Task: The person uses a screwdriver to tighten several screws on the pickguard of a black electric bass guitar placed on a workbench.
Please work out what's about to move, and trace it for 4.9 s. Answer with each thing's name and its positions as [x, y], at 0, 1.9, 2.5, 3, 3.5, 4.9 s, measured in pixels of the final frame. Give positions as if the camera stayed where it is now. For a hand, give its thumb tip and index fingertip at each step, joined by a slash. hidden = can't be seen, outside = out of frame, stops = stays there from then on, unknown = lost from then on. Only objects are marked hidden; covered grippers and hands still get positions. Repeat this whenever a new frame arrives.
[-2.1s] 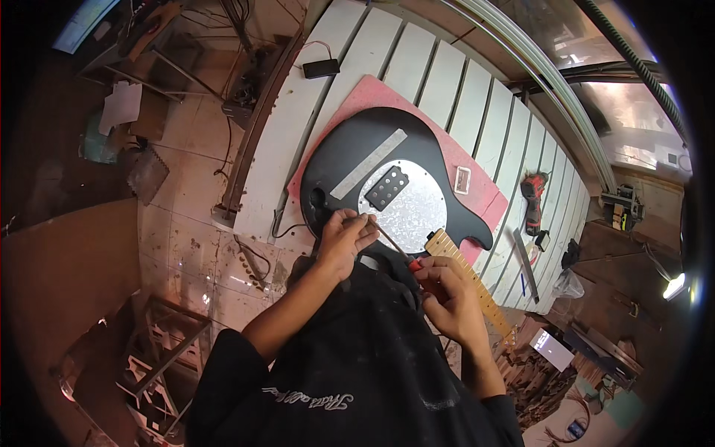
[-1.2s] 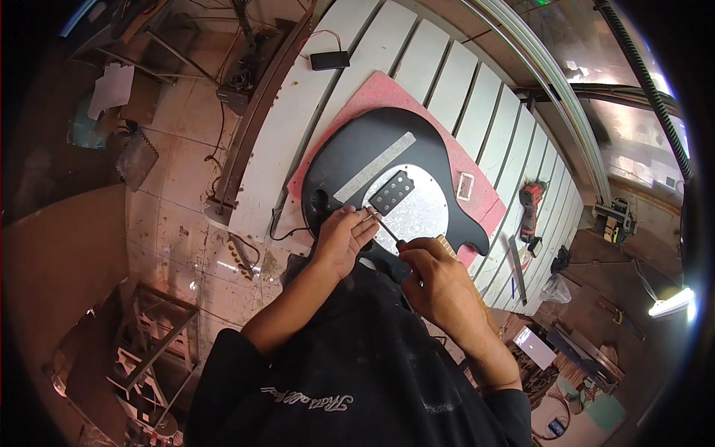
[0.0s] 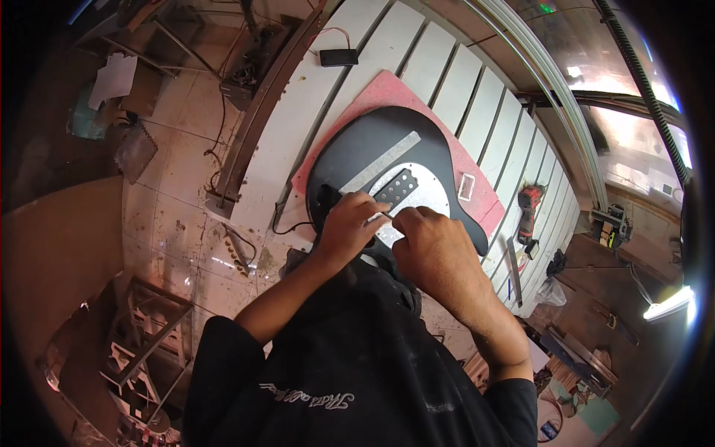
right hand: [410, 241]/[412, 230] [405, 222]/[405, 213] [408, 219]/[411, 212] [404, 222]/[410, 214] [410, 222]/[413, 213] [410, 216]/[410, 212]

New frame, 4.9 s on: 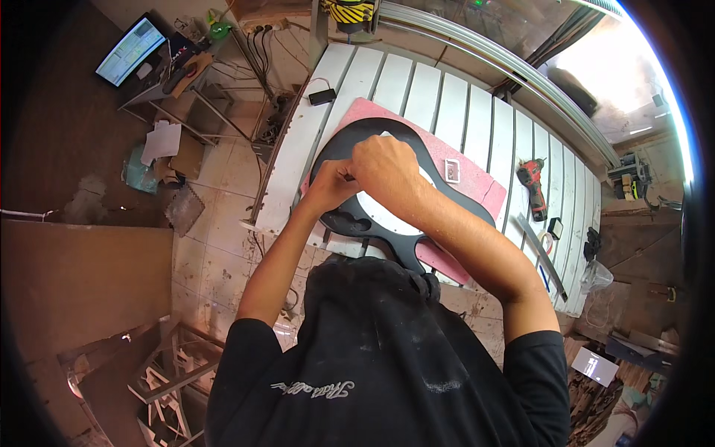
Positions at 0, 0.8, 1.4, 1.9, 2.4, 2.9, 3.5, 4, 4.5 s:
red-handled screwdriver: hidden hidden hidden [376, 173] [494, 156] [522, 231] [515, 216] [436, 184] [426, 181]
left hand: [367, 185]/[368, 177] [370, 184]/[374, 173] [370, 186]/[372, 176] [376, 187]/[376, 181] [414, 168]/[412, 162] [446, 175]/[445, 171] [438, 166]/[436, 166] [372, 158]/[373, 150] [362, 145]/[370, 144]
right hand: [371, 170]/[372, 169] [367, 170]/[368, 166] [378, 175]/[376, 173] [385, 169]/[389, 162] [523, 164]/[520, 165] [542, 248]/[539, 247] [535, 231]/[533, 231] [466, 197]/[465, 196] [456, 194]/[455, 194]

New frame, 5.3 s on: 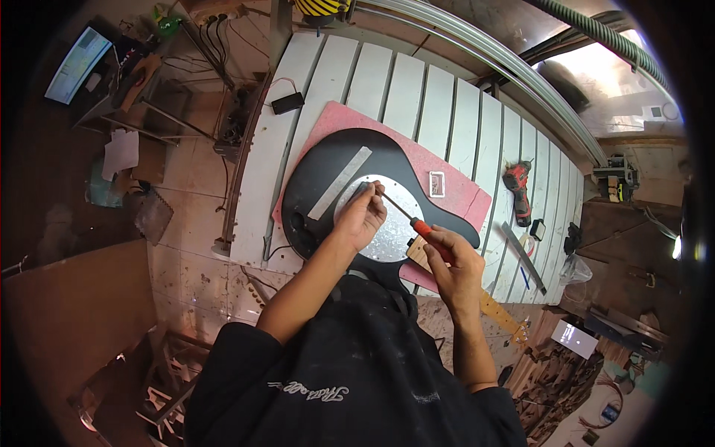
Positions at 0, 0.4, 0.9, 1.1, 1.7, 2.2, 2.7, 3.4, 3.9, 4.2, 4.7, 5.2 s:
red-handled screwdriver: [414, 222] [408, 205] [400, 195] [395, 192] [385, 182] hidden hidden hidden hidden hidden hidden hidden
left hand: [369, 184]/[377, 185] [374, 186]/[380, 183] [373, 184]/[380, 182] [373, 184]/[380, 182] [372, 184]/[379, 182] [388, 172]/[386, 154] [377, 173]/[376, 162] [377, 168]/[373, 156] [376, 165]/[371, 155] stops
right hand: [429, 247]/[435, 234] [427, 225]/[427, 213] [417, 212]/[420, 202] [413, 210]/[414, 200] [403, 193]/[399, 183] [383, 168]/[390, 156] [375, 160]/[384, 152] [370, 161]/[375, 155] [368, 155]/[376, 152] [365, 157]/[372, 150] [368, 157]/[372, 152] [363, 151]/[370, 149]

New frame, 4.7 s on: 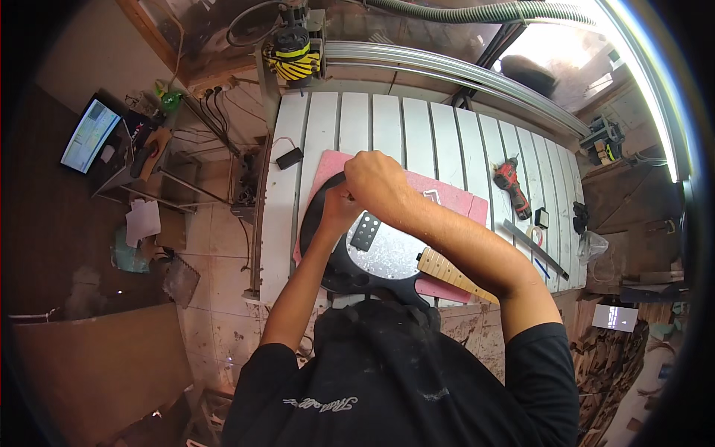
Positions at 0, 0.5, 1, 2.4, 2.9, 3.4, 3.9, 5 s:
left hand: [371, 195]/[365, 188] [368, 193]/[361, 187] [371, 197]/[366, 192] [370, 196]/[364, 191] [370, 199]/[366, 193] [366, 196]/[362, 189] [369, 200]/[364, 186] [426, 203]/[423, 202]
right hand: [359, 187]/[361, 182] [354, 183]/[360, 180] [359, 186]/[366, 184] [356, 191]/[358, 188] [358, 189]/[362, 186] [354, 190]/[355, 188] [355, 195]/[355, 191] [533, 246]/[533, 249]

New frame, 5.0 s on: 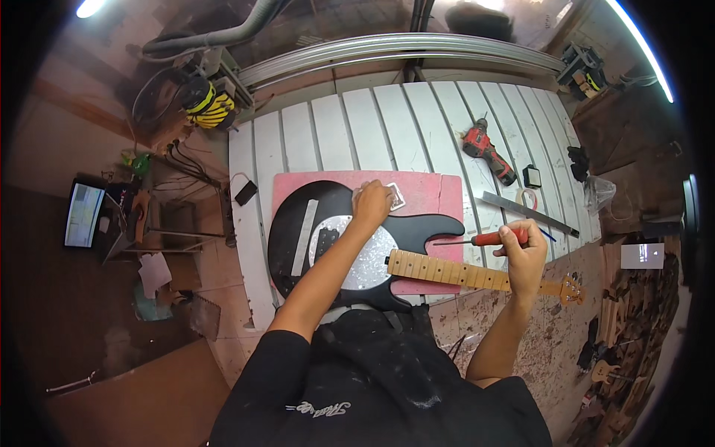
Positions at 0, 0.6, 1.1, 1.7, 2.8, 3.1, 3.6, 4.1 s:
red-handled screwdriver: [475, 240] [482, 240] [412, 221] [388, 237] [375, 231] [369, 226] [361, 220] [349, 208]
small metal screw: hidden hidden [339, 229] [334, 227] [360, 219] [357, 218] [355, 218] hidden
left hand: [389, 199]/[387, 198] [396, 192]/[393, 193] [334, 230]/[334, 227] [331, 229]/[331, 218] [354, 226]/[353, 224] [349, 224]/[356, 220] stops
right hand: [505, 228]/[508, 230] [514, 229]/[513, 233] [451, 224]/[457, 224] [424, 230]/[430, 231] [384, 238]/[392, 233] [378, 230]/[384, 225] [363, 220]/[373, 216] [341, 211]/[353, 202]

